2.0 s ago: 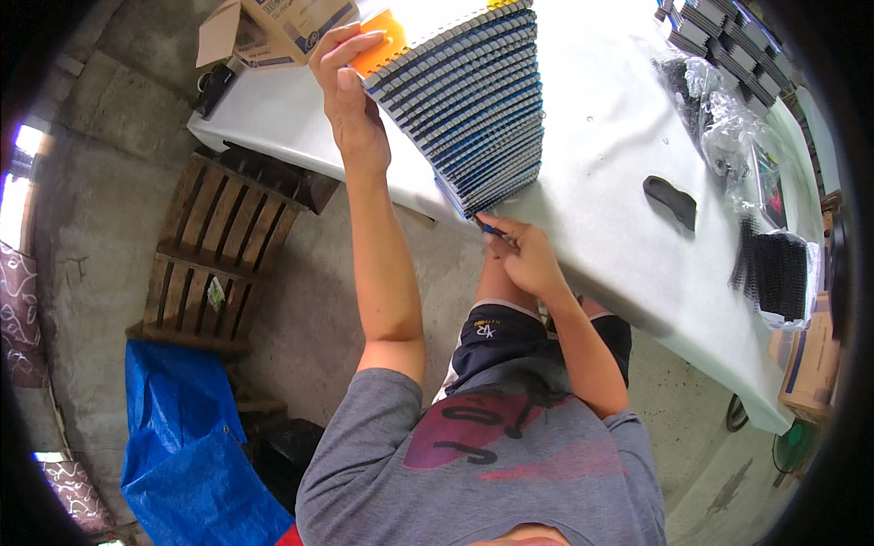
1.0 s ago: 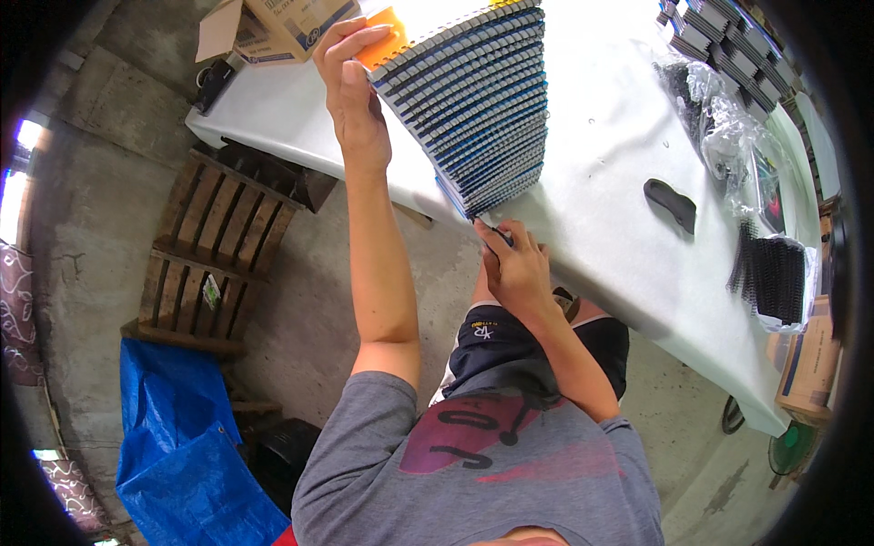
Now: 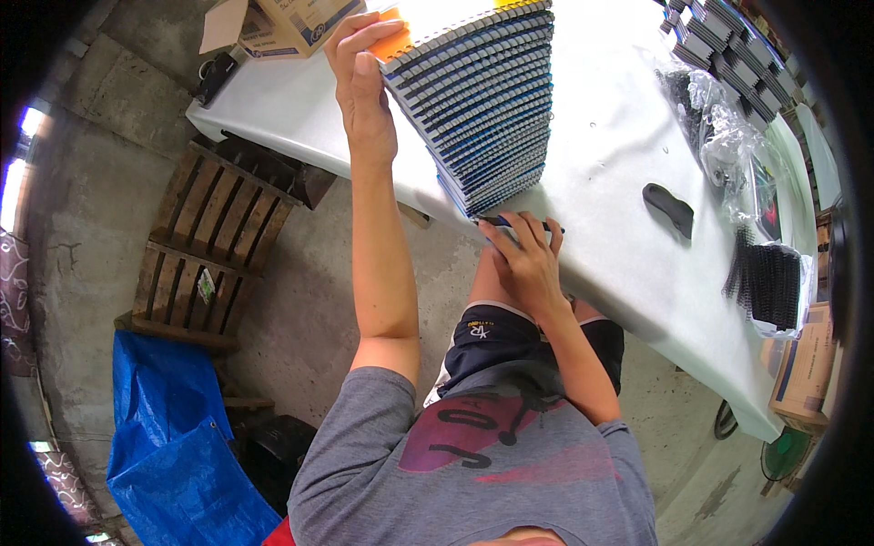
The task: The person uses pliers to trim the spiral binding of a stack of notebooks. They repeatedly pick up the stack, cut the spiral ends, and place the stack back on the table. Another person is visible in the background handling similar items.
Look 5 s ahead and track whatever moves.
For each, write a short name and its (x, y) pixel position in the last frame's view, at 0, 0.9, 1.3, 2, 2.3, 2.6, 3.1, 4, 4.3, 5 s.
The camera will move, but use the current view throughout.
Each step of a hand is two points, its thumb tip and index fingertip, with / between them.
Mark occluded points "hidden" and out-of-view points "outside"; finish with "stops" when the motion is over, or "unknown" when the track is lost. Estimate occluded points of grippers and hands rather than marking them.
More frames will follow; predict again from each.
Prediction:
stack of spiral notebooks with yellow-orange cover: (478, 98) (477, 99) (478, 98) (460, 99) (460, 94) (484, 91) stops
blue-handled pliers: (500, 222) (499, 232) (495, 239) (513, 248) (545, 268) (525, 274) (503, 238) (491, 237) (492, 233) (499, 239)
left hand: (358, 65)/(392, 26) (349, 62)/(387, 23) (357, 63)/(392, 26) (322, 72)/(350, 35) (329, 69)/(357, 32) (358, 65)/(396, 29) (363, 61)/(399, 27) (361, 64)/(407, 32) (369, 65)/(414, 36) (391, 64)/(418, 35)
right hand: (499, 249)/(485, 228) (498, 252)/(481, 228) (493, 241)/(483, 219) (489, 244)/(487, 216) (545, 250)/(520, 240) (506, 286)/(513, 243) (499, 256)/(494, 226) (491, 252)/(499, 235) (497, 237)/(503, 235) (504, 263)/(499, 226)

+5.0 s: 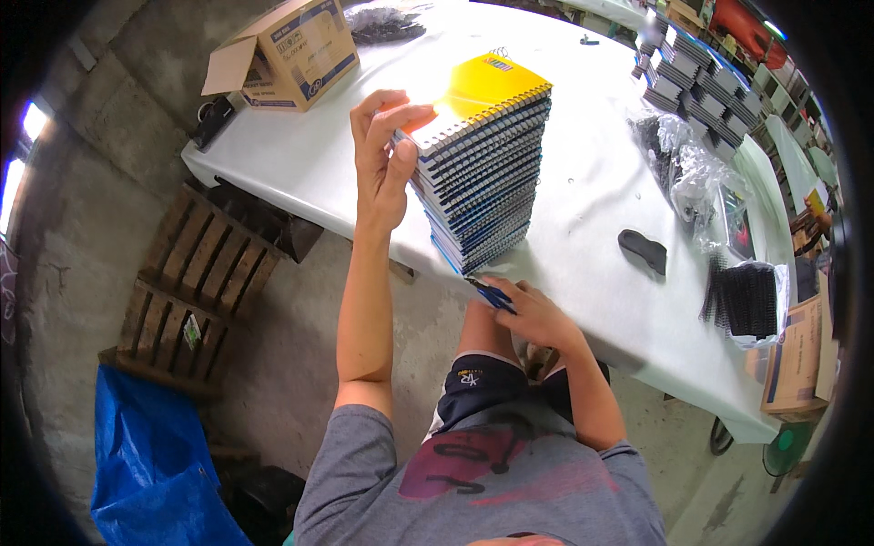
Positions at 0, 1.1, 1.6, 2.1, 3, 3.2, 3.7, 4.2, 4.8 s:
stack of spiral notebooks with yellow-orange cover: (478, 157) (471, 160) (482, 165) (495, 166) (507, 171) (506, 174) (489, 177) (489, 176) (472, 178)
blue-handled pliers: (492, 293) (628, 281) stops
left hand: (409, 140)/(429, 111) (439, 183)/(459, 199) (435, 236)/(442, 230) (435, 252)/(424, 204) (465, 300)/(449, 281) (370, 253)/(349, 216) (427, 153)/(375, 116) (334, 192)/(341, 129) (418, 211)/(391, 172)
right hand: (495, 314)/(489, 281) (526, 238)/(503, 234) (511, 193)/(491, 192) (498, 300)/(532, 226) (528, 274)/(511, 240) (577, 193)/(555, 159) (606, 147)/(534, 112) (616, 157)/(561, 111) (547, 152)/(506, 145)

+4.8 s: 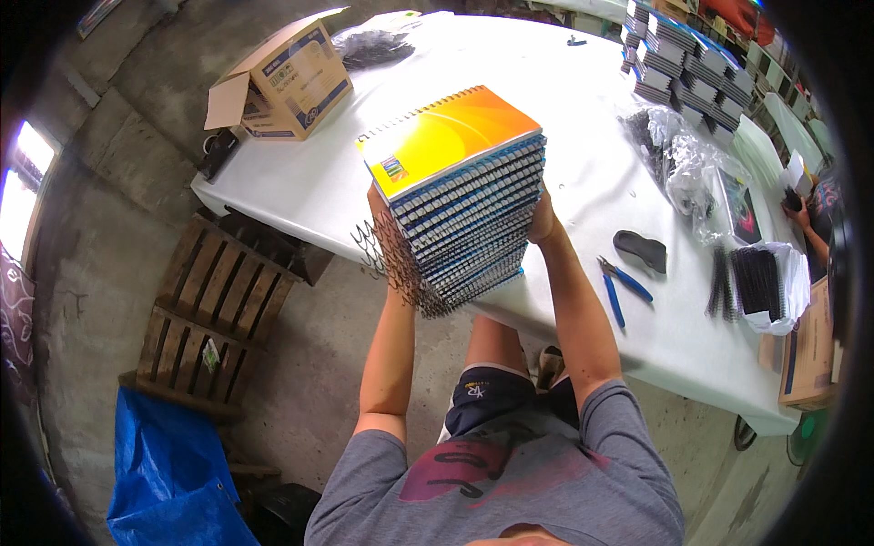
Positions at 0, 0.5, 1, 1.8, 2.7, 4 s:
stack of spiral notebooks with yellow-orange cover: (459, 194) (457, 195) (457, 197) (454, 195) (439, 191) (460, 205)
blue-handled pliers: (617, 284) (617, 284) (617, 284) (617, 284) (617, 284) (480, 346)
left hand: (406, 231)/(382, 195) (317, 200)/(319, 124) (310, 206)/(318, 145) (410, 236)/(426, 222) (401, 232)/(416, 221) (438, 307)/(441, 307)
right hand: (527, 161)/(487, 159) (595, 149)/(509, 100) (582, 194)/(557, 105) (491, 290)/(519, 231) (469, 295)/(517, 237) (497, 362)/(488, 328)

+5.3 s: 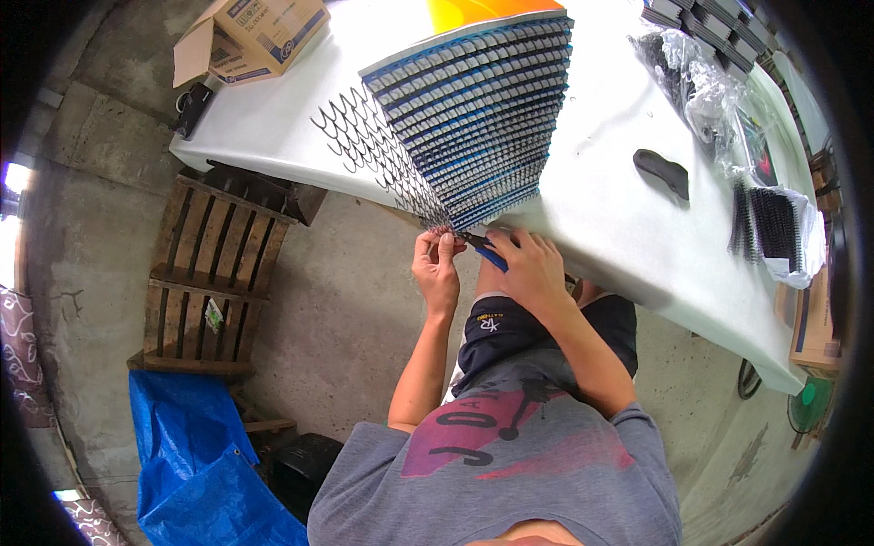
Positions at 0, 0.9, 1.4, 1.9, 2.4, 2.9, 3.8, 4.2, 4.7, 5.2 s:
left hand: (446, 235)/(447, 231) (447, 240)/(447, 236) (446, 243)/(447, 238) (417, 245)/(431, 245) (438, 228)/(442, 229) (435, 226)/(436, 230) (433, 231)/(438, 235) (411, 239)/(423, 235) (431, 222)/(433, 222) (435, 224)/(434, 223)
right hand: (495, 258)/(493, 233) (492, 257)/(493, 228) (498, 257)/(490, 230) (494, 248)/(494, 220) (492, 257)/(490, 225) (493, 253)/(487, 226) (490, 247)/(486, 221) stops

